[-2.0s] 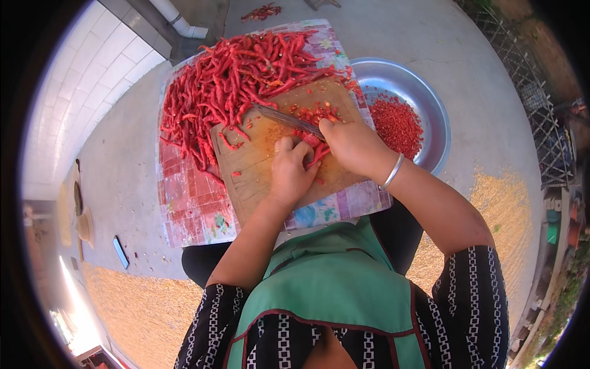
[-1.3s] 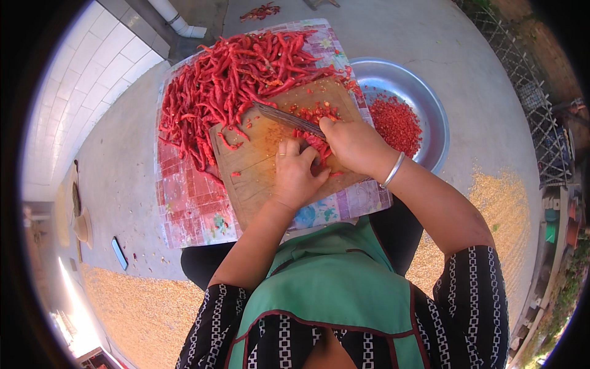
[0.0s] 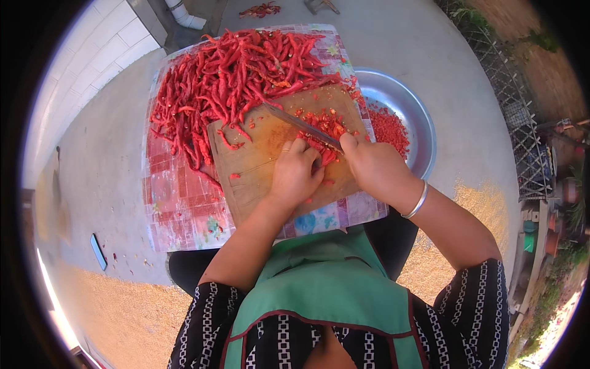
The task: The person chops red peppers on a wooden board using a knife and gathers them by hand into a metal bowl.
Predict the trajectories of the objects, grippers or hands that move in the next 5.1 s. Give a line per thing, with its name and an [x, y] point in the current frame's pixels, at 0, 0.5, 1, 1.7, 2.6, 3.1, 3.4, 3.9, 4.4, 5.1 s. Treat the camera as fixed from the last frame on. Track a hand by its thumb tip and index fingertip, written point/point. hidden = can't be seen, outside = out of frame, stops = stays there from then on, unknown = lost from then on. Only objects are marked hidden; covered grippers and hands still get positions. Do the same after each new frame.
steel cleaver: [307, 127] [305, 119] [301, 122] [305, 140] [308, 127] [308, 125] [308, 126] [307, 127] [312, 130] [313, 135]
left hand: [320, 169]/[315, 162] [319, 167]/[315, 161] [319, 168]/[315, 161] [319, 168]/[315, 160] [320, 165]/[317, 154] [319, 164]/[306, 152] [318, 165]/[307, 159] [324, 168]/[318, 160] [317, 162]/[312, 154] [316, 160]/[313, 152]

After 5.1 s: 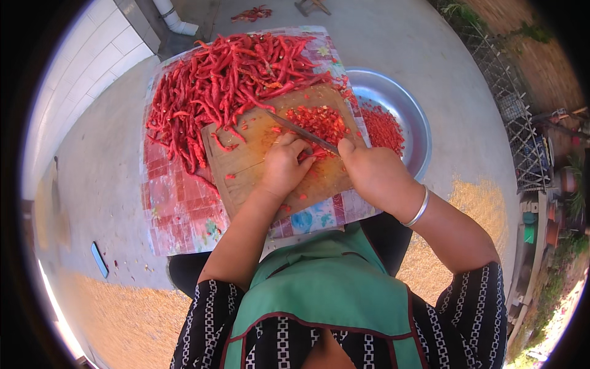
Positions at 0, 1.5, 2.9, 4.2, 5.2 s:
steel cleaver: [306, 134] [297, 132] [292, 139] [293, 151] [292, 156]
bunch of cut red peppers: [314, 151] [310, 153] [306, 159] [300, 168] [298, 173]
left hand: [311, 159]/[307, 151] [311, 165]/[307, 155] [309, 165]/[305, 159] [300, 170]/[296, 163] [295, 173]/[291, 168]
right hand: [356, 164]/[355, 157] [340, 155]/[340, 149] [339, 165]/[338, 158] [338, 173]/[337, 166] [338, 173]/[338, 167]

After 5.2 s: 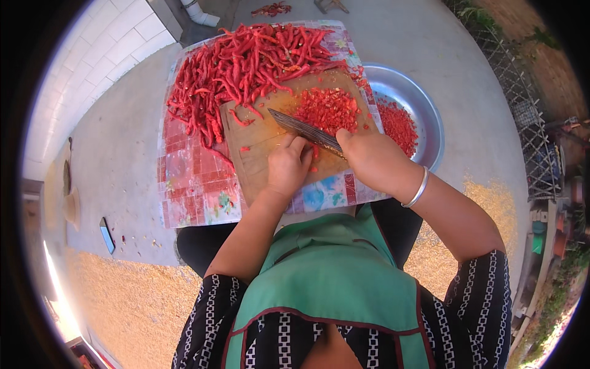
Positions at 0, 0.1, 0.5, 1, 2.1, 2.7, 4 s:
steel cleaver: [308, 132] [306, 133] [306, 135] [303, 137] [299, 132] [303, 152] [385, 89]
left hand: [310, 152]/[306, 147] [310, 152]/[306, 148] [308, 155]/[305, 150] [307, 156]/[304, 151] [302, 159]/[300, 154] [287, 160]/[284, 155] [317, 103]/[308, 88]
right hand: [351, 151]/[351, 144] [349, 151]/[347, 144] [349, 152]/[346, 144] [348, 153]/[346, 146] [344, 160]/[341, 152] [345, 171]/[345, 164] [398, 111]/[394, 103]

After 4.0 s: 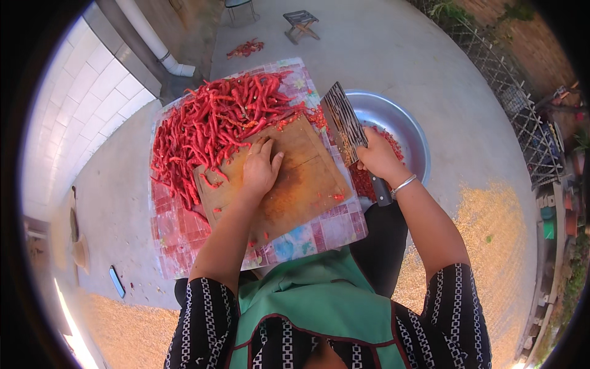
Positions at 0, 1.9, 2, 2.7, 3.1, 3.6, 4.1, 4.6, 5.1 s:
steel cleaver: [346, 125] [285, 212] stops
bunch of whole red peppers: hidden [224, 183] [220, 185] [202, 210] [180, 213] [176, 207] [186, 206] stops
left hand: [280, 154]/[271, 140] [212, 190]/[218, 183] [213, 190]/[220, 183] [193, 200]/[199, 194] [165, 203]/[169, 196] [164, 198]/[168, 193] [177, 196]/[180, 188] [184, 195]/[186, 187] [182, 194]/[184, 186]
right hand: [359, 148]/[355, 139] [236, 192]/[241, 184] [233, 197]/[237, 189] [219, 174]/[218, 167] [216, 183]/[218, 176] [209, 191]/[204, 176] [199, 196]/[192, 178] [189, 189]/[188, 182] [173, 169]/[175, 166]

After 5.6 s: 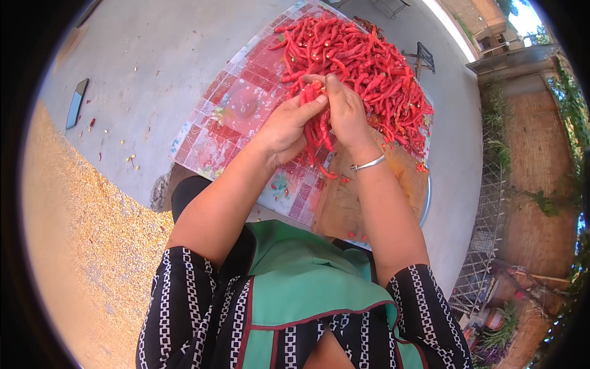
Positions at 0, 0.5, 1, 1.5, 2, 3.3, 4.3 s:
bunch of whole red peppers: [315, 118] [269, 94] [254, 84] [303, 114] [295, 101] [312, 120] [323, 129]
long red pepper: hidden hidden hidden hidden hidden [399, 113] [385, 115]
left hand: [319, 92]/[329, 90] [286, 74]/[290, 77] [258, 62]/[261, 60] [312, 97]/[320, 90] [307, 84]/[313, 83] [327, 111]/[325, 105] [330, 112]/[336, 113]
right hand: [335, 74]/[316, 77] [336, 116]/[341, 112] [291, 109]/[306, 103] [324, 119]/[330, 114] [331, 150]/[336, 139] [400, 116]/[400, 108] [344, 126]/[344, 121]

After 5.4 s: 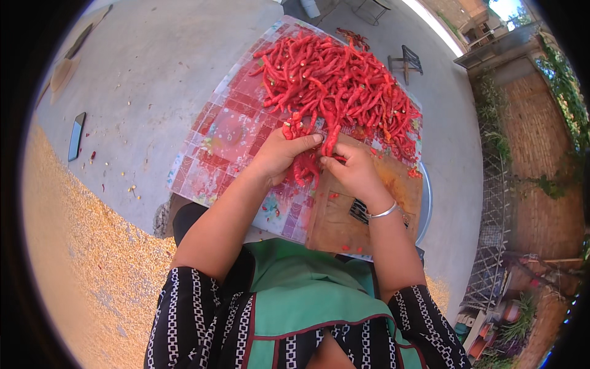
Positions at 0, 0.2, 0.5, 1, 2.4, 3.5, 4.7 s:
bunch of whole red peppers: [302, 149] [300, 147] [313, 149] [300, 148] [281, 139] [304, 145] [291, 139]
long red pepper: [331, 135] [313, 143] hidden hidden hidden hidden hidden
orange-red pepper: hidden hidden hidden hidden [386, 126] [334, 94] [312, 117]
left hand: [317, 135]/[320, 131] [312, 133]/[313, 128] [329, 156]/[330, 146] [305, 118]/[318, 119] [293, 122]/[293, 117] [315, 130]/[317, 119] [297, 116]/[302, 103]
right hand: [324, 159]/[324, 156] [321, 170]/[321, 166] [337, 131]/[326, 132] [311, 147]/[311, 152] [395, 144]/[406, 128] [329, 124]/[330, 119] [325, 144]/[336, 147]

